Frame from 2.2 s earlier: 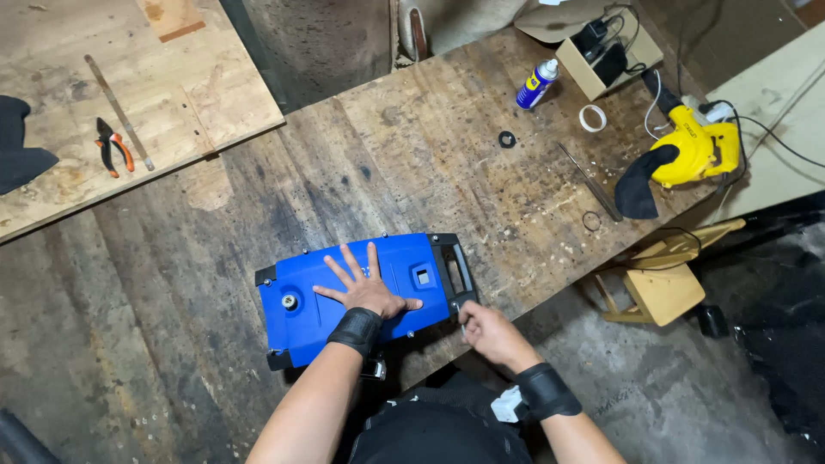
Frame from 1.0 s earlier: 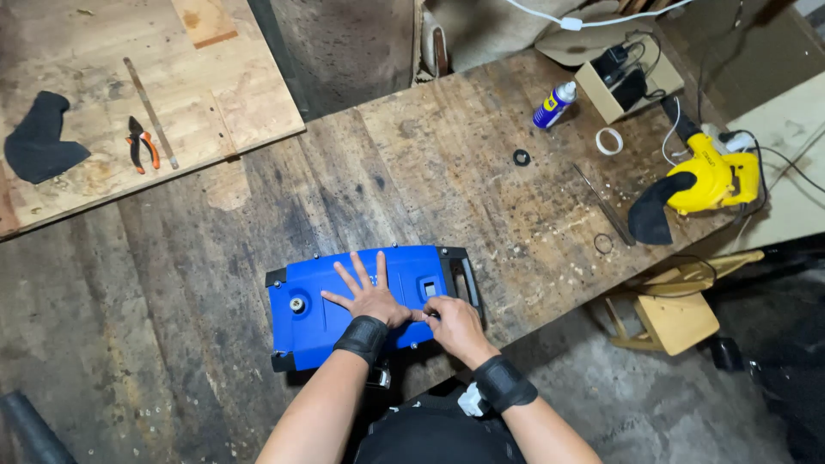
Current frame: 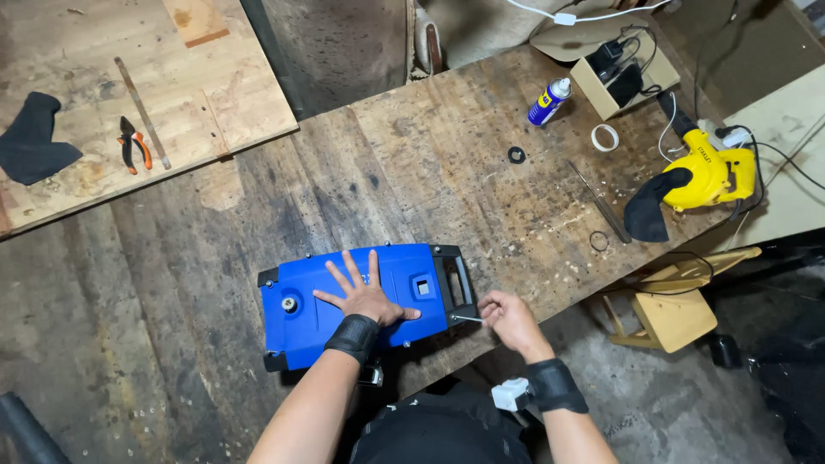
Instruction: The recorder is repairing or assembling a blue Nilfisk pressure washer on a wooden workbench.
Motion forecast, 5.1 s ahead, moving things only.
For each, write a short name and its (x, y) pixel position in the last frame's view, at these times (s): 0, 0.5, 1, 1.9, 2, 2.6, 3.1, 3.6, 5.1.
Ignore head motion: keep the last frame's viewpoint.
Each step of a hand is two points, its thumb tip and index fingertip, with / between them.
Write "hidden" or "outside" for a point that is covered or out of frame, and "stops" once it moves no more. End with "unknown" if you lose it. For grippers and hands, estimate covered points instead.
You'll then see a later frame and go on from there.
small metal hex key: (469, 318) (449, 293) (428, 315) (472, 314) (461, 311) (460, 317) (461, 316) (463, 312) (426, 318)
right hand: (495, 315)/(480, 309) (448, 294)/(444, 282) (434, 318)/(427, 313) (473, 321)/(474, 310) (470, 318)/(469, 308) (470, 322)/(469, 314) (472, 319)/(471, 310) (470, 312)/(471, 310) (433, 322)/(424, 316)

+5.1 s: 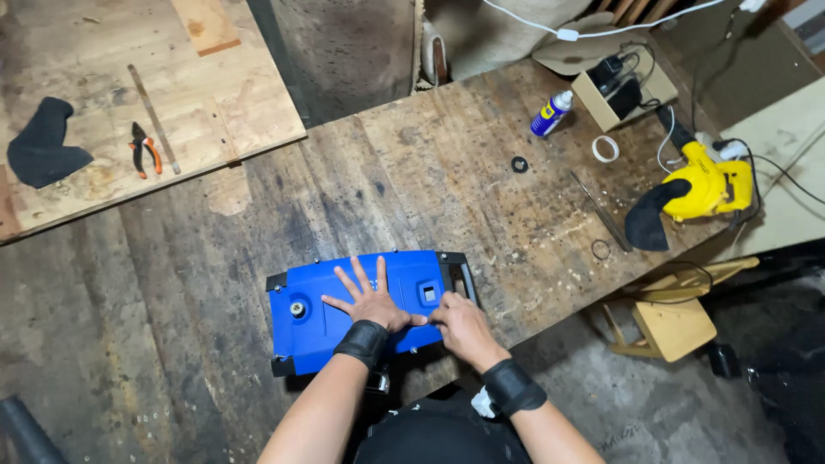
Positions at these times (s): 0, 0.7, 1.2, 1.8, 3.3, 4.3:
small metal hex key: (434, 322) (473, 323) (451, 308) (464, 341) hidden hidden
right hand: (441, 326)/(433, 320) (491, 327)/(477, 312) (457, 312)/(450, 304) (458, 346)/(462, 341) (454, 326)/(464, 323) (454, 328)/(458, 323)

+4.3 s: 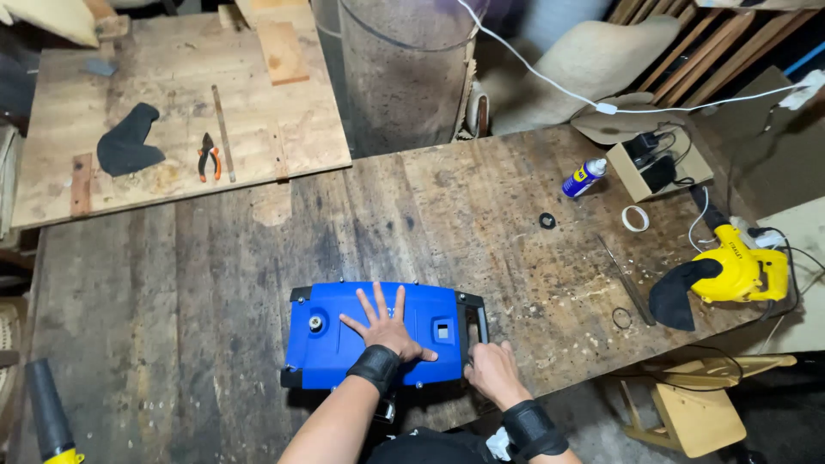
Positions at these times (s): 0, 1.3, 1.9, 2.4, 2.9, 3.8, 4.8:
blue Nilfisk pressure washer: (384, 336) (378, 341) (381, 335) (381, 324) (368, 317) (371, 311) (368, 318)
small metal hex key: hidden hidden hidden (480, 377) (480, 366) (482, 347) (468, 344)
left hand: (439, 362)/(398, 286) (350, 374)/(370, 318) (342, 320)/(386, 296) (427, 359)/(392, 279) (408, 347)/(380, 272) (404, 339)/(387, 268) (408, 358)/(385, 277)
right hand: (468, 367)/(473, 363) (461, 328)/(470, 314) (444, 394)/(467, 381) (488, 377)/(483, 374) (479, 348)/(491, 348) (487, 350)/(487, 352) (472, 348)/(470, 341)

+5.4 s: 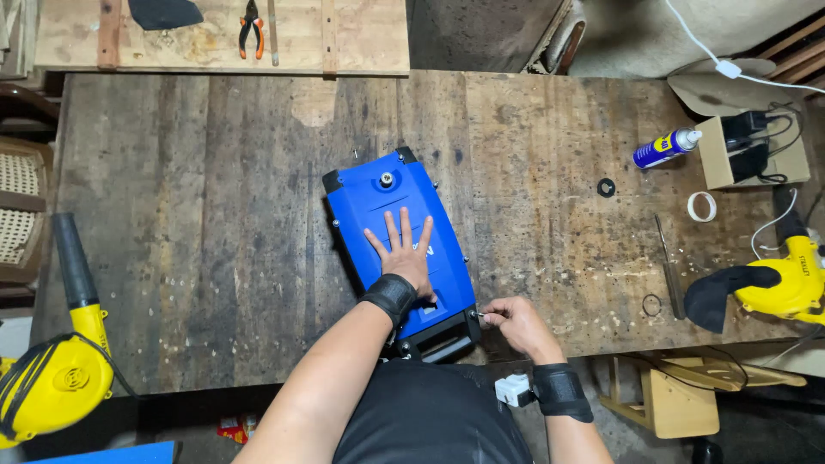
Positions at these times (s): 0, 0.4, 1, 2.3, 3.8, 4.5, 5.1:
small metal hex key: (482, 313) (480, 315) (481, 314) (460, 311) (472, 332) (484, 301) (476, 321)
right hand: (486, 317)/(485, 312) (485, 321)/(484, 316) (483, 317)/(484, 310) (468, 318)/(475, 312) (476, 327)/(470, 312) (475, 315)/(485, 284) (479, 328)/(491, 327)

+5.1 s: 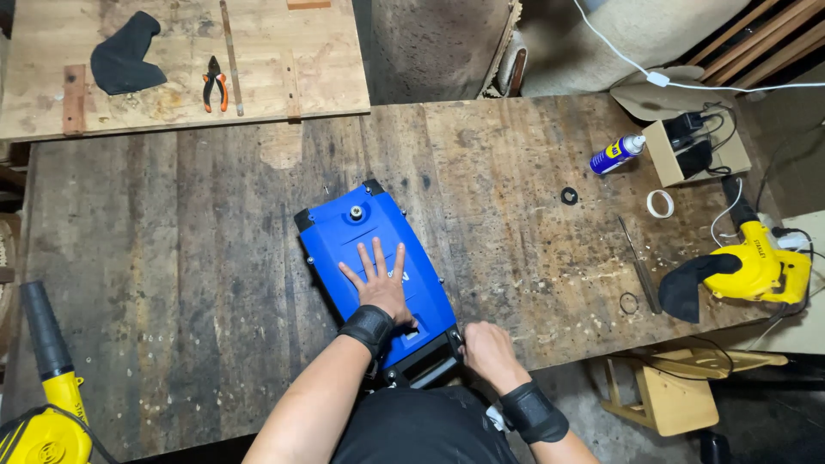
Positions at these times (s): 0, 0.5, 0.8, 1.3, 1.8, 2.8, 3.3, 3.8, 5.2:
right hand: (463, 345)/(474, 343) (471, 334)/(473, 329) (476, 330)/(474, 324) (474, 332)/(473, 324) (478, 325)/(463, 318) (470, 344)/(474, 339) (479, 330)/(468, 322) (478, 329)/(467, 324) (471, 343)/(471, 339)

